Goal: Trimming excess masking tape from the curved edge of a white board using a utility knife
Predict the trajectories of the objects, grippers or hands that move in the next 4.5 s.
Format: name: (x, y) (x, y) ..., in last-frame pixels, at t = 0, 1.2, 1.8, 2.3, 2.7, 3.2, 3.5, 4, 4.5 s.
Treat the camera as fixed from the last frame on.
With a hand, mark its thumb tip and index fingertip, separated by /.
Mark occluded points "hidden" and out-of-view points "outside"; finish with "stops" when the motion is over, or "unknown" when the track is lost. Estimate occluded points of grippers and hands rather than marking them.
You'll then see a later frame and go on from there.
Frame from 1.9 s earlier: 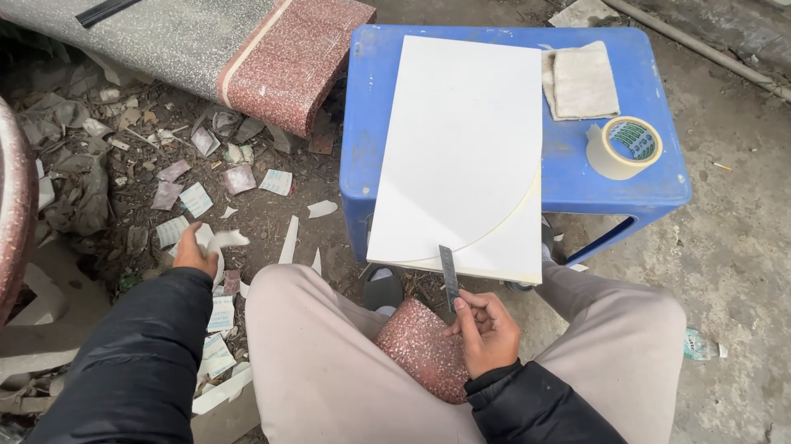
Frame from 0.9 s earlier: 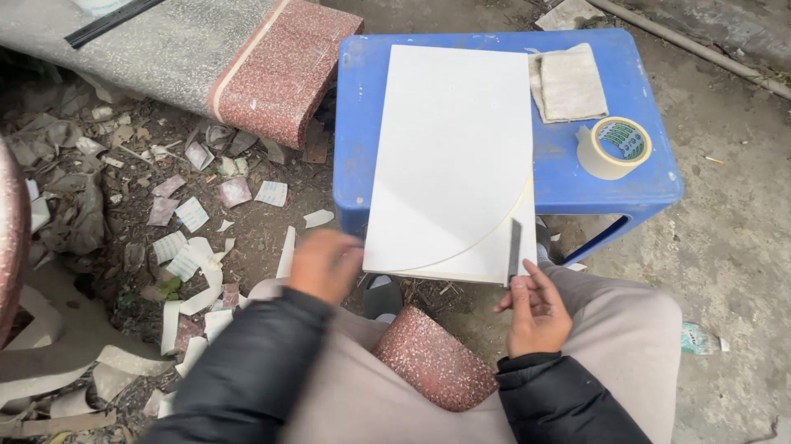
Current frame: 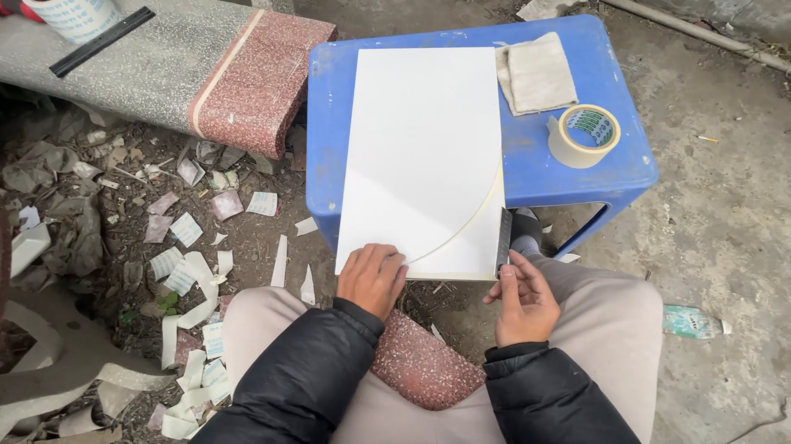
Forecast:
white board with curved taped edge: (424, 160) (422, 162) (427, 140) (427, 137) (429, 138) (425, 141) (423, 142) (423, 146) (427, 153)
dark utility knife blade: (504, 241) (525, 264) (588, 195) (591, 186) (592, 184) (578, 194) (574, 196) (567, 208) (550, 232)
left hand: (404, 266)/(402, 261) (354, 262)/(334, 238) (358, 225)/(321, 192) (334, 214)/(321, 186) (325, 213)/(322, 184) (346, 218)/(321, 194) (368, 219)/(321, 195) (346, 227)/(324, 201) (361, 245)/(342, 225)
right hand: (507, 269)/(515, 254) (532, 268)/(523, 271) (588, 220)/(575, 217) (593, 213)/(578, 211) (591, 213)/(576, 210) (580, 224)/(565, 220) (574, 228)/(561, 225) (565, 236)/(561, 239) (550, 252)/(540, 252)

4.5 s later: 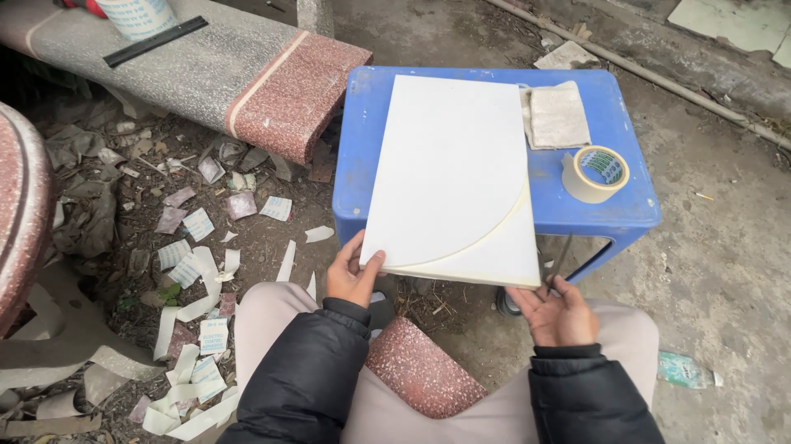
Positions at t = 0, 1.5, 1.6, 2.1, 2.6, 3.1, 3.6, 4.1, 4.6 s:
white board with curved taped edge: (454, 175) (486, 193) stops
dark utility knife blade: (560, 261) (507, 287) (504, 290) (501, 296) (486, 311) (487, 307) (491, 302) (504, 294) (469, 316)
left hand: (380, 254)/(364, 233) (451, 305)/(440, 292) (449, 303)/(442, 293) (443, 301)/(441, 295) (442, 300)/(443, 294) stops
right hand: (559, 281)/(550, 280) (515, 306)/(517, 307) (511, 309)/(513, 311) (505, 315)/(507, 315) (488, 331)/(491, 333) (490, 326)/(493, 328) (493, 319)/(497, 323) (507, 313)/(510, 314) (474, 336)/(477, 337)

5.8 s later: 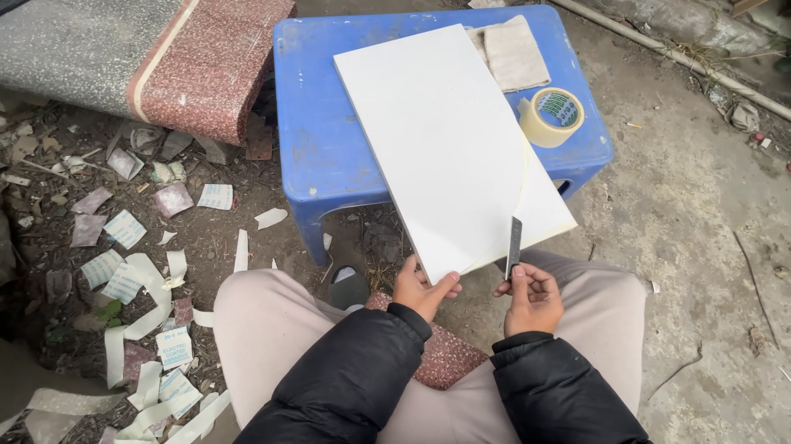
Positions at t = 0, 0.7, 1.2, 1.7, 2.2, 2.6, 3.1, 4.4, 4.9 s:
white board with curved taped edge: (449, 149) (449, 146) (391, 145) (392, 145) (388, 144) (407, 153) stops
dark utility knife blade: (514, 247) (491, 250) (505, 207) (465, 167) (460, 180) (473, 182) (465, 184) (466, 190) (466, 211)
left hand: (457, 273)/(424, 256) (455, 274)/(424, 251) (339, 262)/(311, 254) (344, 257)/(307, 254) (332, 252)/(300, 246) (371, 270)/(340, 268) (370, 267)/(340, 267) (465, 177)/(463, 166) (465, 194)/(463, 188)
right hand: (520, 269)/(522, 268) (499, 269)/(502, 265) (507, 235)/(515, 223) (480, 185)/(481, 175) (472, 203)/(474, 192) (486, 201)/(492, 198) (484, 201)/(485, 198) (477, 204)/(480, 207) (477, 224)/(481, 229)

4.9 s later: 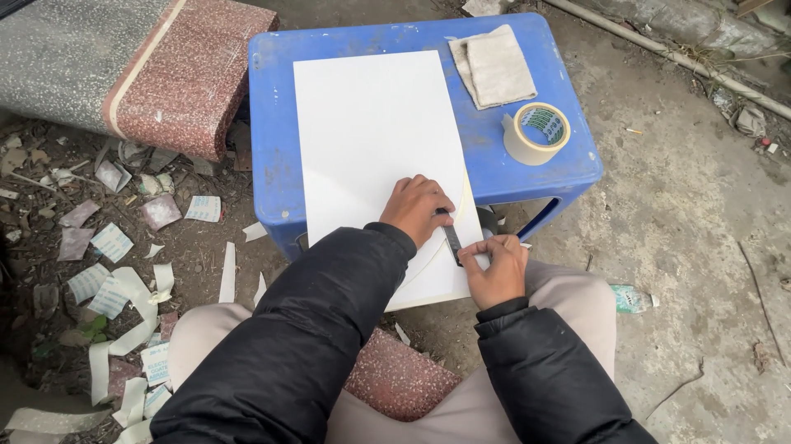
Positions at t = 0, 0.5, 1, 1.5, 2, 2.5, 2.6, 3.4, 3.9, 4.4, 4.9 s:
dark utility knife blade: (451, 237) (450, 227) (453, 223) (444, 255) (441, 238) (446, 240) (444, 234) (469, 249) (500, 239) stops
left hand: (451, 219)/(448, 212) (450, 209)/(449, 205) (453, 203)/(452, 199) (441, 236)/(440, 232) (438, 218)/(437, 214) (443, 219)/(442, 215) (440, 216)/(440, 212) (415, 230)/(419, 217) (434, 265)/(431, 263) (449, 375)/(430, 372) (434, 342)/(445, 320)
right hand: (463, 252)/(467, 257) (463, 243)/(468, 248) (468, 237)/(471, 243) (458, 270)/(463, 276) (455, 251)/(462, 255) (462, 251)/(470, 257) (461, 249)/(466, 253) (480, 267)/(477, 266) (504, 261)/(502, 263) stops

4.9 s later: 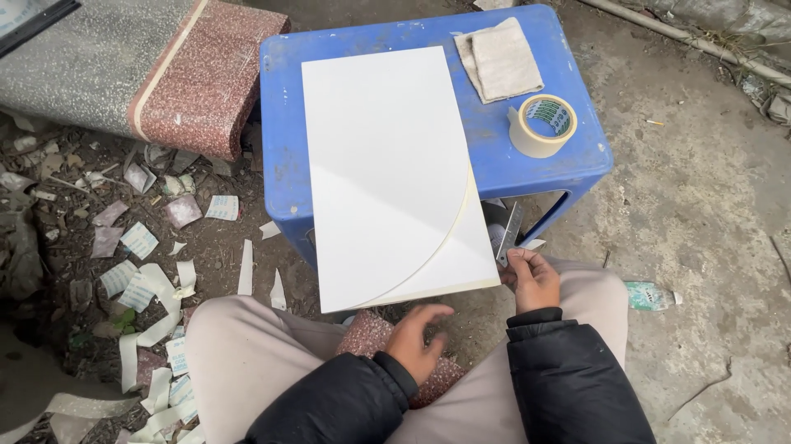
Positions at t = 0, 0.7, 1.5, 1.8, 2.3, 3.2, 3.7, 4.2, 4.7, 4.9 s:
white board with curved taped edge: (393, 175) (362, 190) stops
dark utility knife blade: (509, 234) (477, 238) (465, 240) (468, 236) (479, 237) (532, 234) stops
left hand: (441, 334)/(452, 312) (372, 307)/(351, 331) (426, 313)/(438, 317) (474, 256)/(451, 240) (460, 253)/(465, 257) (414, 300)/(397, 262) (397, 302)/(393, 265) (382, 283)/(373, 253) (390, 272)/(384, 258) (378, 269)/(380, 257)
right hand: (511, 253)/(509, 255) (481, 259)/(481, 263) (471, 263)/(470, 265) (473, 262)/(471, 260) (507, 249)/(512, 246) (520, 253)/(528, 247) stops

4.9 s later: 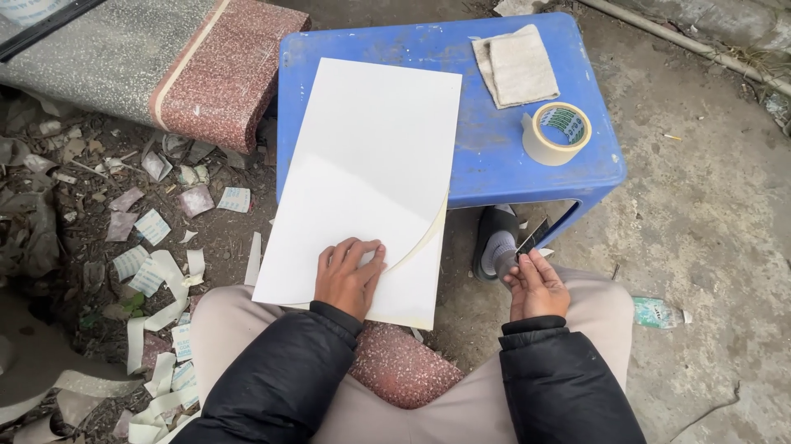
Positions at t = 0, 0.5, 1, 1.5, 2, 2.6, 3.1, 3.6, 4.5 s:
dark utility knife blade: (533, 239) (532, 239) (525, 239) (530, 237) (531, 233) (529, 231) (521, 237) (517, 236) (494, 209)
left hand: (382, 266)/(384, 254) (396, 265)/(383, 251) (434, 234)/(419, 202) (427, 222)/(415, 208) (442, 187)/(425, 169) (438, 199)/(425, 170) (364, 285)/(370, 261) (290, 300)/(302, 283) (209, 278)/(194, 237)
right hand: (522, 259)/(529, 254) (522, 261)/(530, 254) (514, 260)/(521, 253) (515, 260)/(522, 253) (514, 260)/(521, 253) (512, 258)/(518, 251) (511, 259)/(518, 251) (510, 258)/(516, 248) (493, 233)/(504, 220)

